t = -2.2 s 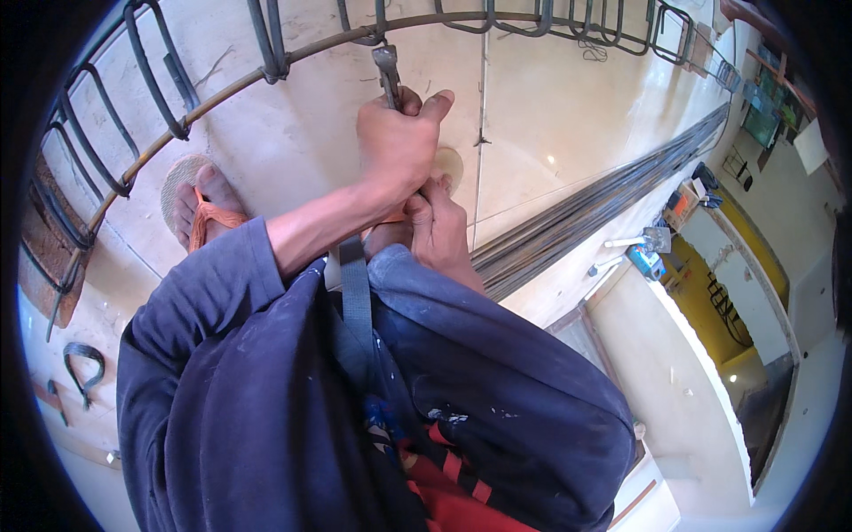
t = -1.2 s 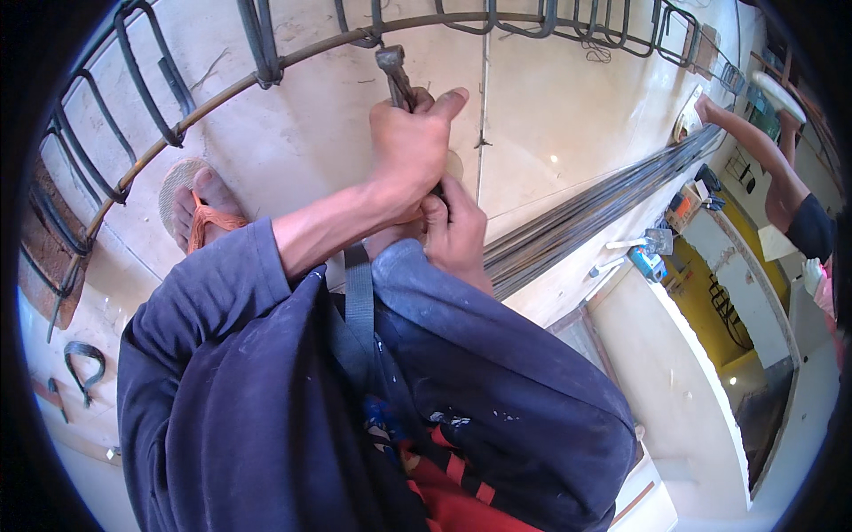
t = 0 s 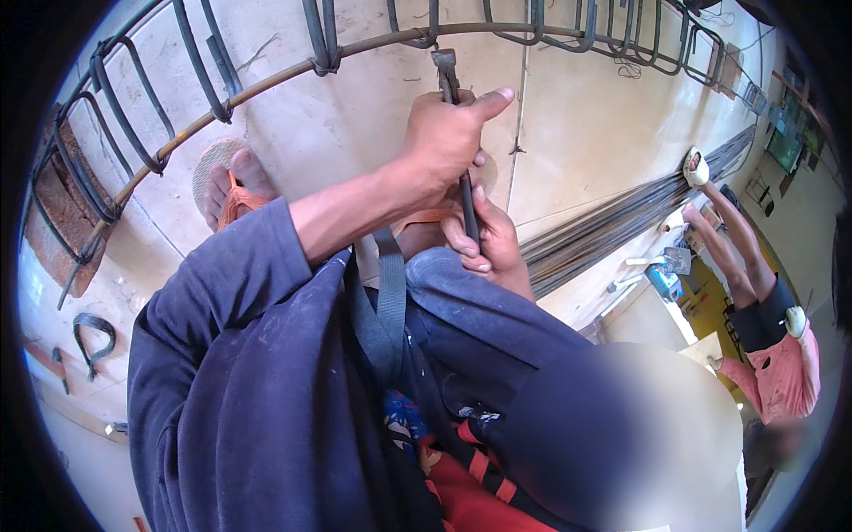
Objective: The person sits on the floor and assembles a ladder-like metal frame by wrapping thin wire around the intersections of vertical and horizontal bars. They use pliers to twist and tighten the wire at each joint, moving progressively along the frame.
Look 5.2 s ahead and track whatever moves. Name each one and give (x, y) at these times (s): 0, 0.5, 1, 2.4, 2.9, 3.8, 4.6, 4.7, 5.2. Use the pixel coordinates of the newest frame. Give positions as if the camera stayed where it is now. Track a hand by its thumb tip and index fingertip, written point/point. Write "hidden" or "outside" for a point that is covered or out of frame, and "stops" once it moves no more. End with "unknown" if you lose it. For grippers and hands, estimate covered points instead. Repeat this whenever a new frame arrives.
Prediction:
dark steel pincer pliers: (457, 136) (454, 130) (453, 139) (461, 136) (464, 126) (462, 127) (478, 136) (470, 129) (458, 129)
left hand: (509, 98)/(474, 122) (514, 105)/(478, 132) (517, 110)/(485, 128) (502, 115)/(462, 119) (492, 111)/(474, 141) (507, 112)/(471, 133) (512, 121)/(501, 131) (508, 121)/(493, 122) (502, 103)/(472, 128)
right hand: (491, 191)/(454, 214) (478, 186)/(460, 221) (477, 190)/(459, 225) (473, 187)/(462, 191) (488, 193)/(463, 175) (477, 193)/(472, 171) (521, 174)/(480, 187) (495, 180)/(486, 155) (450, 191)/(474, 163)

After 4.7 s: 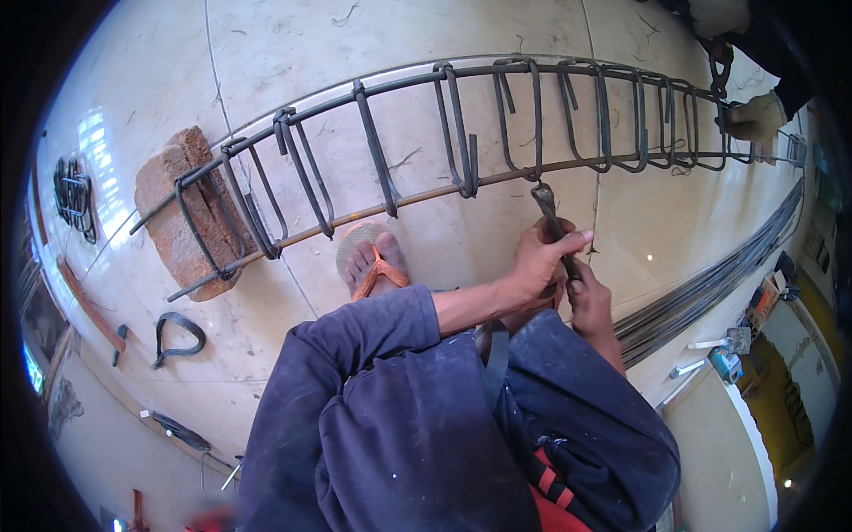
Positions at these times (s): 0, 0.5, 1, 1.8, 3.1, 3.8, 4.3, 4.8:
left hand: (586, 234)/(575, 232) (583, 218)/(559, 238) (582, 230)/(556, 241) (589, 228)/(563, 243) (581, 217)/(551, 238) (585, 210)/(558, 228) (597, 220)/(574, 241) (579, 213)/(559, 240)
right hand: (573, 280)/(567, 257) (538, 285)/(558, 263) (527, 290)/(536, 284) (525, 307)/(535, 280) (534, 291)/(536, 275) (554, 287)/(543, 276) (566, 280)/(546, 308) (565, 291)/(541, 303)

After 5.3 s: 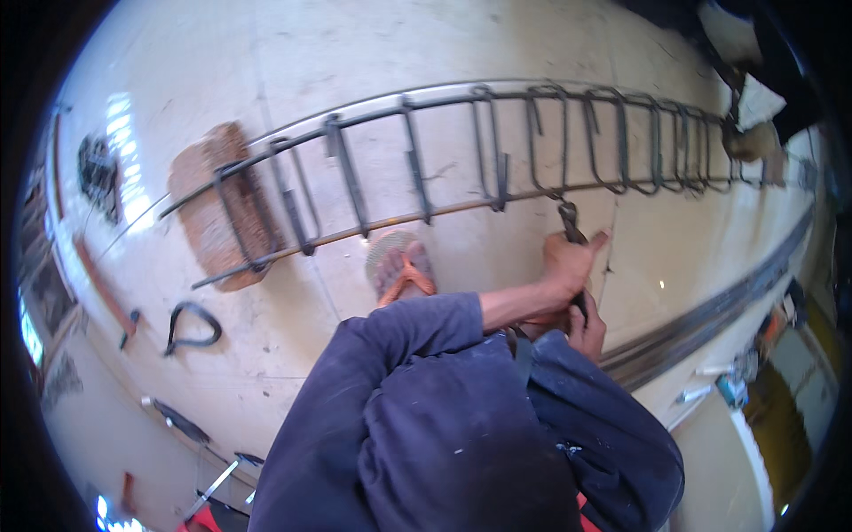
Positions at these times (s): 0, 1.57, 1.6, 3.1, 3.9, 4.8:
dark steel pincer pliers: (576, 253) (561, 263) (561, 263) (566, 258) stops
right hand: (577, 307)/(575, 287) (573, 301)/(548, 319) (574, 301)/(545, 316) (559, 316)/(560, 289) (577, 300)/(556, 319) (578, 298)/(557, 310)

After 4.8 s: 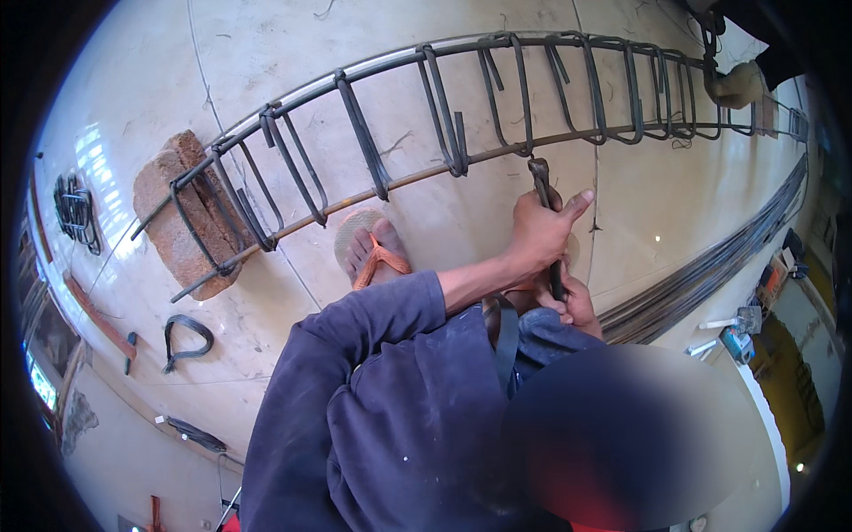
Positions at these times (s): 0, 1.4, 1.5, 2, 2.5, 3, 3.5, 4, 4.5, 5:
dark steel pincer pliers: (549, 219) (580, 203) (599, 207) (584, 212) (578, 214) (589, 224) (589, 224) (589, 224) (589, 224) (578, 216)
left hand: (591, 199)/(557, 218) (557, 245)/(543, 223) (528, 212)/(526, 214) (514, 169)/(523, 174) (509, 163)/(523, 171) (495, 175)/(502, 178) (444, 232)/(442, 224) (439, 229)/(436, 223) (441, 241)/(437, 235) (497, 237)/(503, 230)
right hand: (566, 264)/(544, 278) (571, 252)/(573, 234) (586, 250)/(589, 232) (576, 254)/(590, 233) (567, 257)/(584, 237) (675, 208)/(694, 186) (755, 105)/(762, 97) (754, 122)/(758, 122) (667, 185)/(670, 184) (564, 262)/(587, 242)

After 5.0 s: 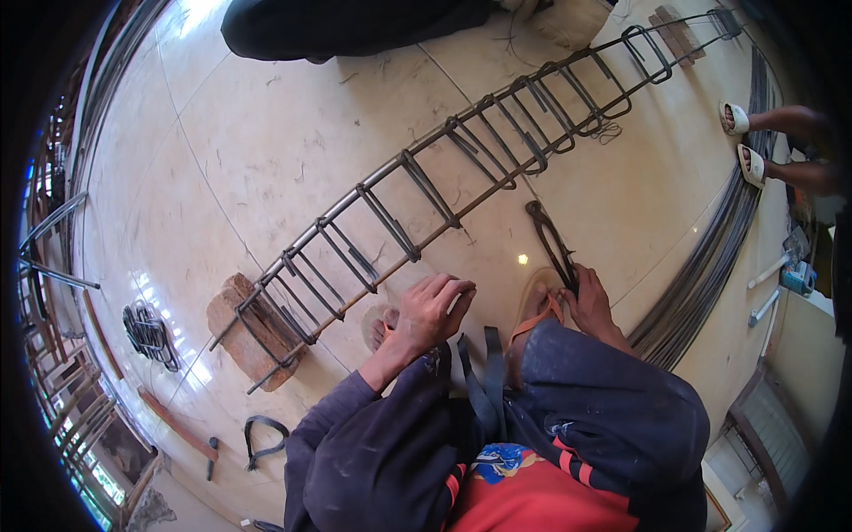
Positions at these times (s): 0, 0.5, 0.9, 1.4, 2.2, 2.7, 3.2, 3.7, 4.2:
dark steel pincer pliers: (554, 247) (548, 242) (548, 242) (547, 241) (550, 239) (538, 247) (511, 260) stops
left hand: (470, 294)/(468, 287) (469, 271)/(466, 258) (470, 241)/(466, 217) (468, 234)/(465, 215) (472, 248)/(464, 223) (480, 286)/(476, 271) (470, 240)/(478, 240) (458, 223)/(472, 220) (459, 224)/(483, 229)
right hand: (564, 291)/(577, 265) (563, 288)/(569, 267) (564, 288)/(570, 267) (564, 287)/(570, 268) (563, 281)/(571, 265) (549, 286)/(551, 279) (544, 303)/(540, 289) (551, 297)/(546, 287) (532, 292)/(535, 288)

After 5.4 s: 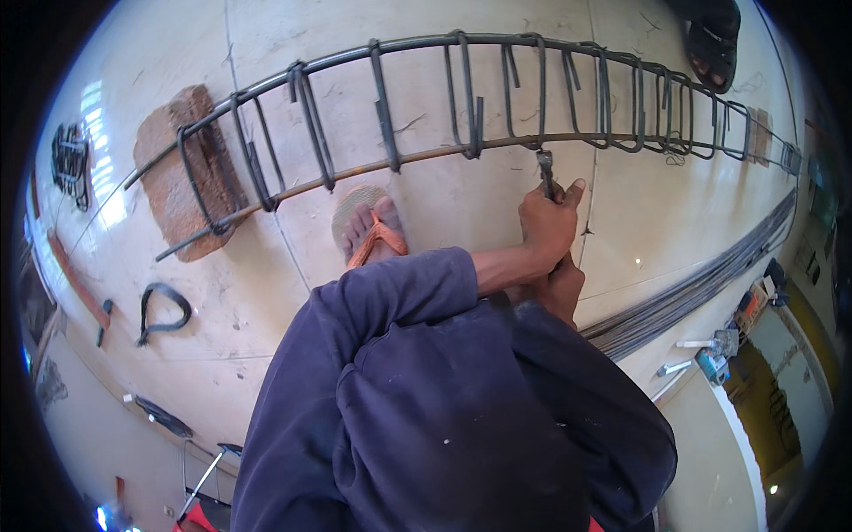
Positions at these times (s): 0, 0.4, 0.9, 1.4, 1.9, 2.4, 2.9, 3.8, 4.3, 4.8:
left hand: (580, 183)/(561, 212) (583, 194)/(560, 217) (588, 201)/(569, 218) (589, 190)/(565, 215) (606, 195)/(585, 210) (594, 199)/(564, 216) (586, 195)/(570, 217) (591, 190)/(565, 208) (576, 190)/(557, 211) (577, 179)/(563, 207)
right hand: (532, 252)/(548, 246) (525, 266)/(538, 248) (531, 259)/(525, 270) (527, 269)/(550, 248) (549, 256)/(563, 250) (535, 277)/(531, 273) (548, 269)/(555, 240) (564, 259)/(547, 288) (559, 266)/(531, 274) (555, 272)/(555, 251)

